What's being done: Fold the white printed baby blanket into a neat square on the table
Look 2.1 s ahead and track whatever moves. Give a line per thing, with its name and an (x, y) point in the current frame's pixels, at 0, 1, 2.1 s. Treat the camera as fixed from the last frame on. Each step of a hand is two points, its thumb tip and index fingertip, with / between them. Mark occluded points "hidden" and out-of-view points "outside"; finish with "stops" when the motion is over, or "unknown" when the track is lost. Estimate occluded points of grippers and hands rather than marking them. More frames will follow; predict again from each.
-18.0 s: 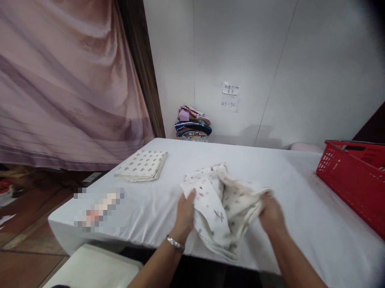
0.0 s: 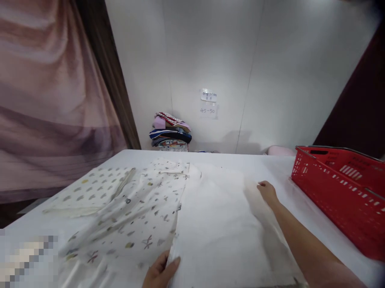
white baby blanket with small mixed prints: (180, 224) (178, 230) (179, 233)
left hand: (178, 254)/(178, 250) (177, 275)/(177, 265) outside
right hand: (259, 187)/(257, 186) (191, 276)/(185, 269) outside/(178, 274)

